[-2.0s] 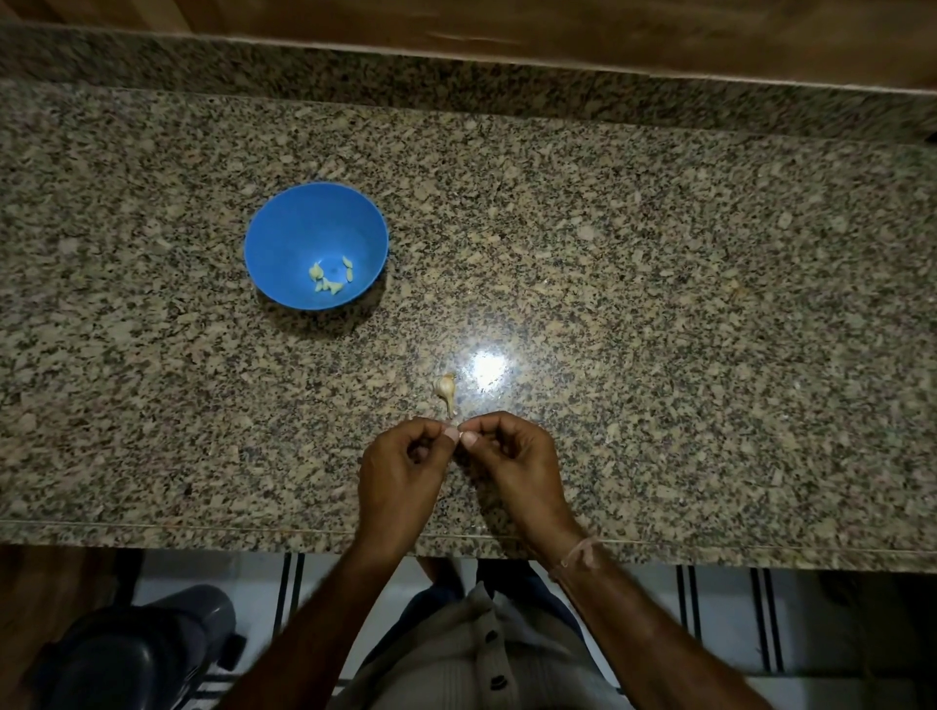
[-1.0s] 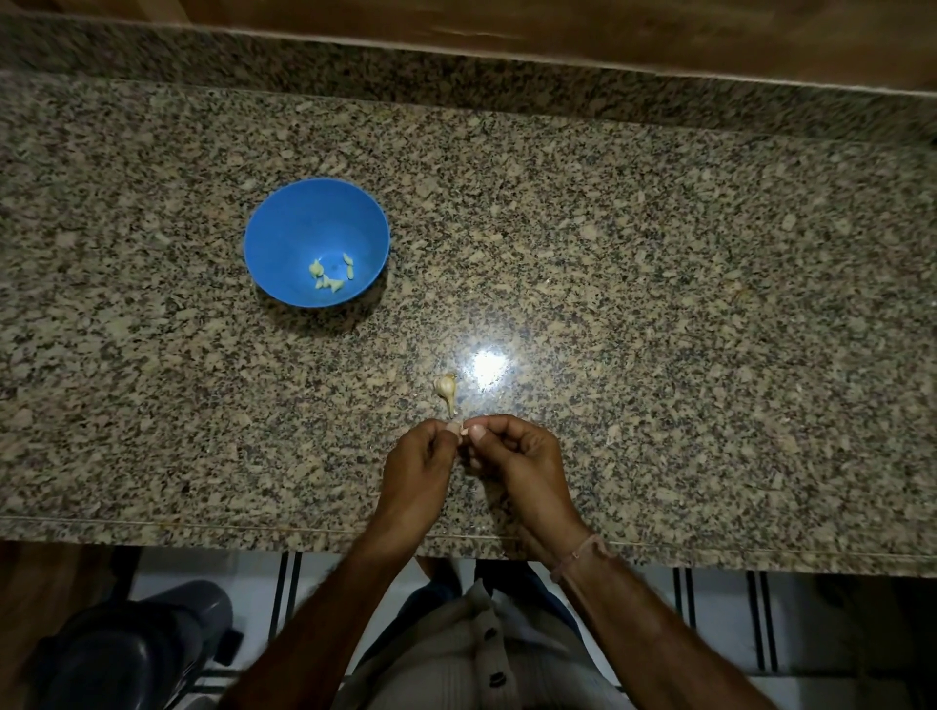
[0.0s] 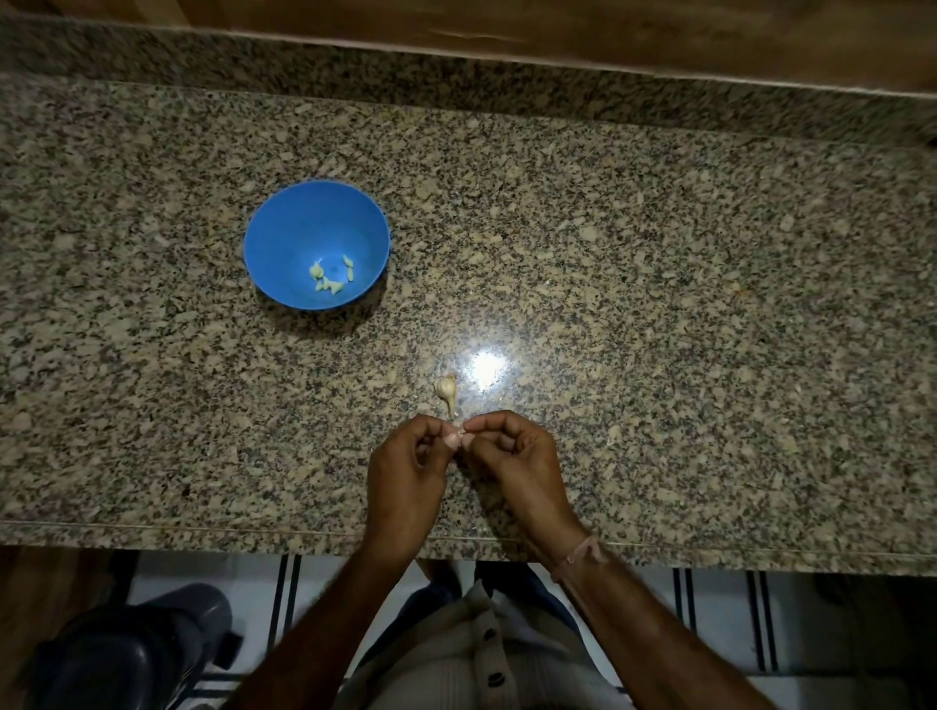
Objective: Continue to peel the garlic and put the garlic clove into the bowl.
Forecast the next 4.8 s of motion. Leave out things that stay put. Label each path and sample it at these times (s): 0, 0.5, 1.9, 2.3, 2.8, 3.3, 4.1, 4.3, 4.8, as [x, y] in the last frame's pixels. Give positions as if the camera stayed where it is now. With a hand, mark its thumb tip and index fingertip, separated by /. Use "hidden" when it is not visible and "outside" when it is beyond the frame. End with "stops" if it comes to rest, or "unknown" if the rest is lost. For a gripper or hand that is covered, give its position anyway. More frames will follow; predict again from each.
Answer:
small garlic clove: [460, 433] [456, 433] [460, 435] [460, 430] [425, 424] hidden hidden hidden hidden
bits of papery garlic skin: hidden hidden hidden hidden [476, 430] [524, 449] [518, 431] [576, 416] [579, 441]
left hand: [450, 434]/[456, 434] [446, 425]/[453, 435] [448, 425]/[460, 440] [448, 428]/[450, 429] [415, 424]/[422, 417] [478, 458]/[477, 431] [506, 453]/[488, 422] [529, 445]/[519, 426] [477, 452]/[498, 458]
right hand: [466, 437]/[465, 429] [466, 436]/[459, 436] [472, 432]/[464, 433] [477, 418]/[469, 431] [481, 431]/[477, 428] [536, 451]/[527, 447] [536, 447]/[518, 432] [594, 424]/[576, 406] [589, 441]/[580, 444]

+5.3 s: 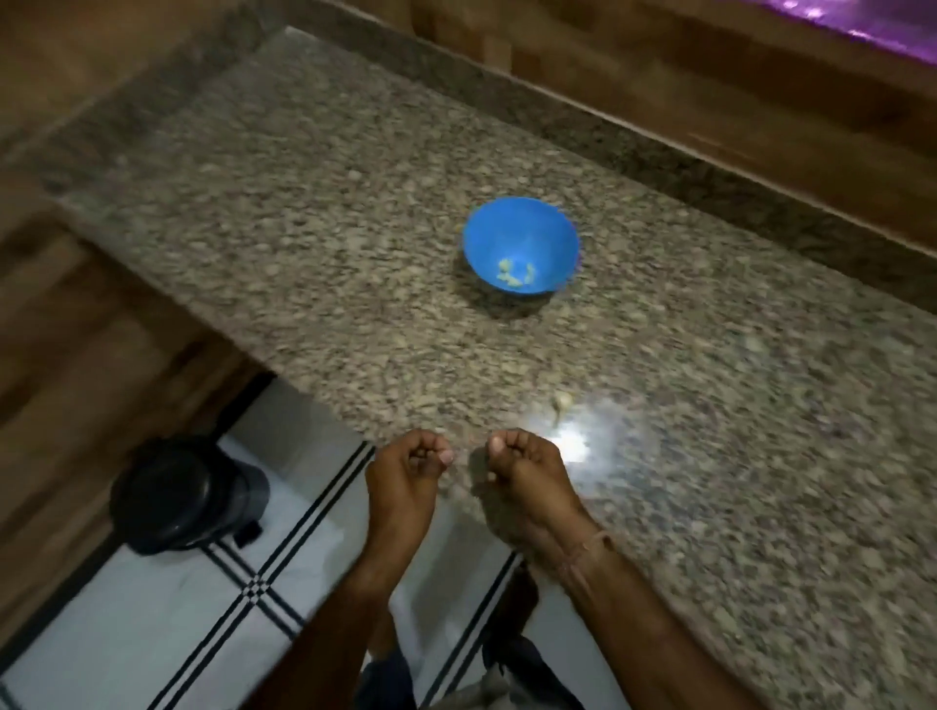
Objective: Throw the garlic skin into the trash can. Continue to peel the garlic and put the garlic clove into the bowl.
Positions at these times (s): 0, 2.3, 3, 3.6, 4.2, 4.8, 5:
left hand: [443, 452]/[449, 456] [125, 474]/[150, 480] [28, 510]/[36, 484] [396, 400]/[405, 380] [500, 420]/[497, 417] [502, 248]/[501, 252] [507, 265]/[508, 266]
right hand: [491, 441]/[487, 461] [123, 491]/[137, 490] [5, 496]/[44, 482] [441, 406]/[443, 383] [553, 365]/[562, 354] [537, 364]/[550, 345] [583, 374]/[582, 359]

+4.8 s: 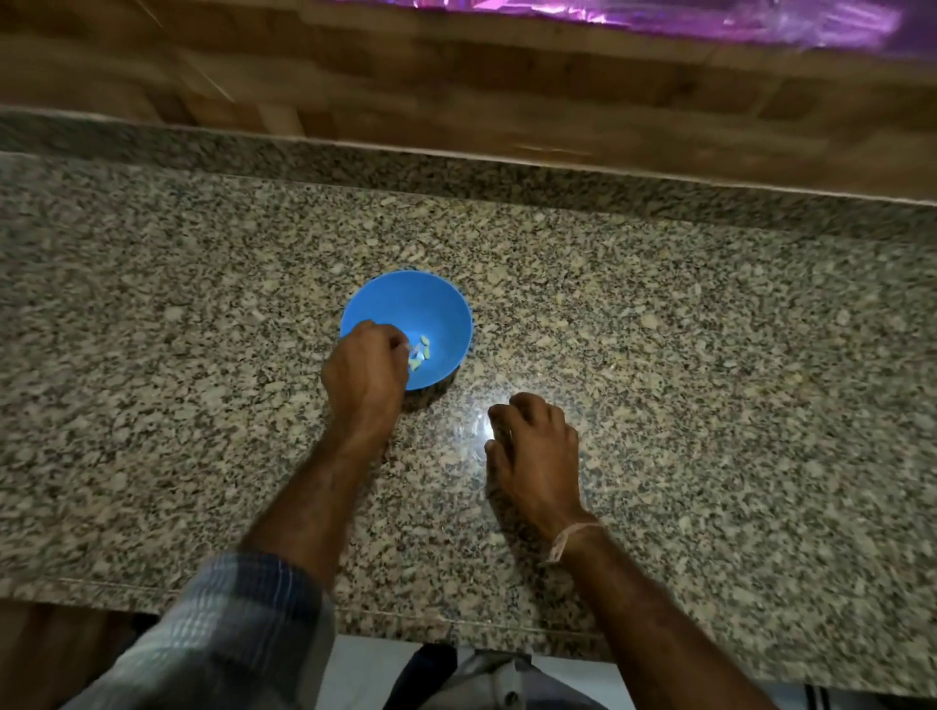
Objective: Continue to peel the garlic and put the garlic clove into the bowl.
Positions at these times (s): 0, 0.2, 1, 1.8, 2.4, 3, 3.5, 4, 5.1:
garlic bulb remnant with stem: [517, 471] [517, 471] [524, 480] [522, 487] [499, 479] [499, 450] stops
small garlic clove: hidden hidden hidden hidden [527, 483] [550, 490] [543, 518] [543, 542] [520, 528]
left hand: [402, 340]/[402, 343] [419, 367]/[420, 366] [517, 479]/[524, 464] [512, 480]/[520, 465] [495, 472]/[500, 459] [548, 483]/[552, 498] [532, 514]/[532, 526] [512, 532]/[503, 513] [513, 520]/[523, 542]
right hand: [491, 441]/[493, 413] [541, 434]/[532, 417] [541, 487]/[538, 466] [543, 478]/[535, 465] [525, 479]/[526, 477] [558, 497]/[553, 488] [558, 519]/[555, 517] [544, 546]/[546, 546] [531, 539]/[530, 531]

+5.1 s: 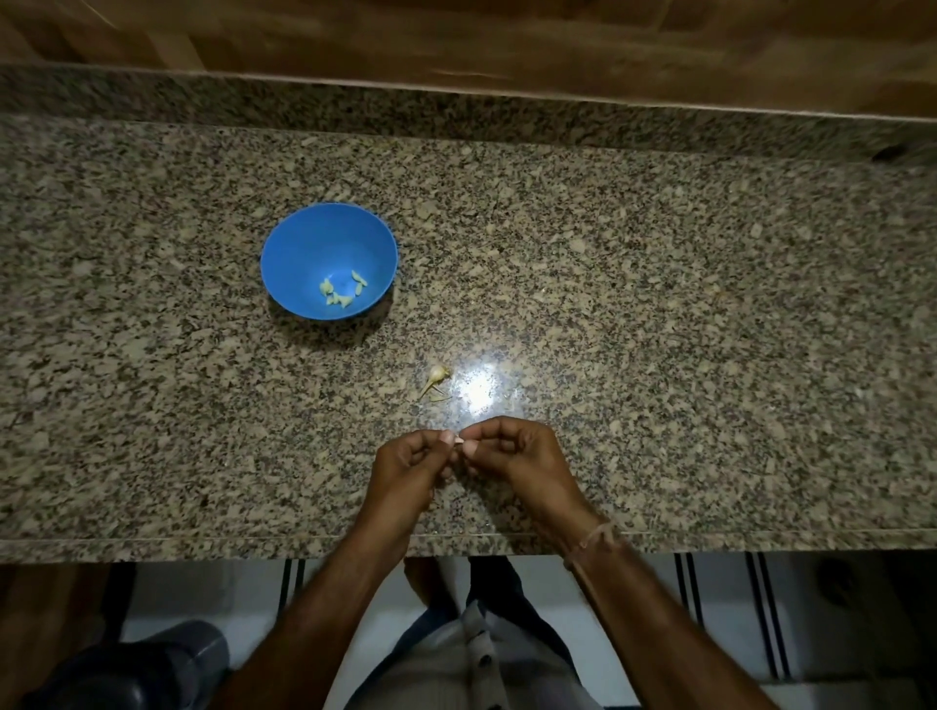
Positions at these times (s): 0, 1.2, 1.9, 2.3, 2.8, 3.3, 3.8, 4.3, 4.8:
small garlic clove: [457, 441] [469, 433] [483, 419] [481, 416] [478, 420] [479, 422] [479, 412] stops
left hand: [450, 434]/[461, 454] [459, 432]/[468, 436] [466, 417]/[476, 406] [470, 418]/[478, 411] [465, 420]/[476, 413] [473, 422]/[478, 414] [465, 412]/[474, 408] [462, 413]/[471, 410] [483, 409]/[489, 413]
right hand: [466, 448]/[466, 441] [481, 428]/[477, 435] [486, 416]/[481, 429] [485, 414]/[477, 426] [479, 423]/[477, 431] [478, 425]/[481, 436] [486, 412]/[480, 415] [482, 411]/[480, 415] [487, 411]/[489, 423]

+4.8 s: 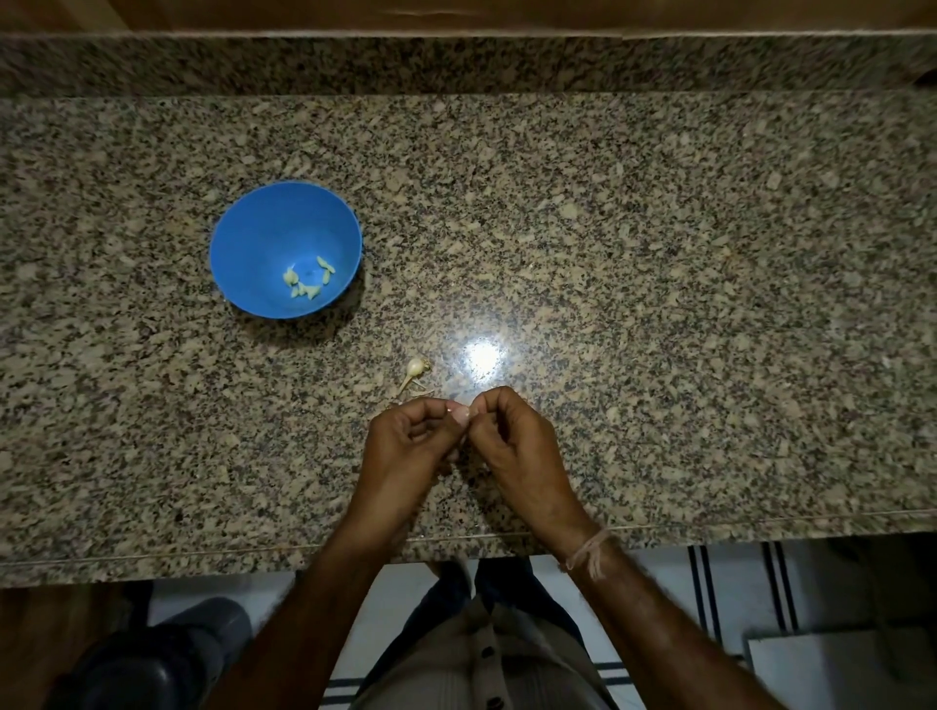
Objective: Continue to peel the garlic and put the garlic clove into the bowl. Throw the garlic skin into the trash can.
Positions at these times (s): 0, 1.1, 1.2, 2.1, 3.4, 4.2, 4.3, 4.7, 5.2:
small garlic clove: [466, 414] [453, 415] [452, 414] [450, 407] [435, 446] hidden hidden hidden hidden
bits of papery garlic skin: hidden hidden hidden hidden [439, 412] hidden hidden hidden [423, 453]
left hand: [462, 410]/[470, 413] [446, 414]/[444, 404] [446, 415]/[444, 403] [444, 402]/[455, 399] [434, 442]/[418, 455] [446, 453]/[429, 425] [456, 454]/[442, 428] [431, 440]/[445, 446] [387, 465]/[390, 471]
right hand: [467, 412]/[470, 424] [466, 415]/[462, 410] [463, 412]/[460, 410] [460, 412]/[464, 411] [443, 408]/[440, 408] [501, 463]/[500, 430] [486, 446]/[475, 421] [488, 450]/[486, 403] [435, 452]/[431, 462]

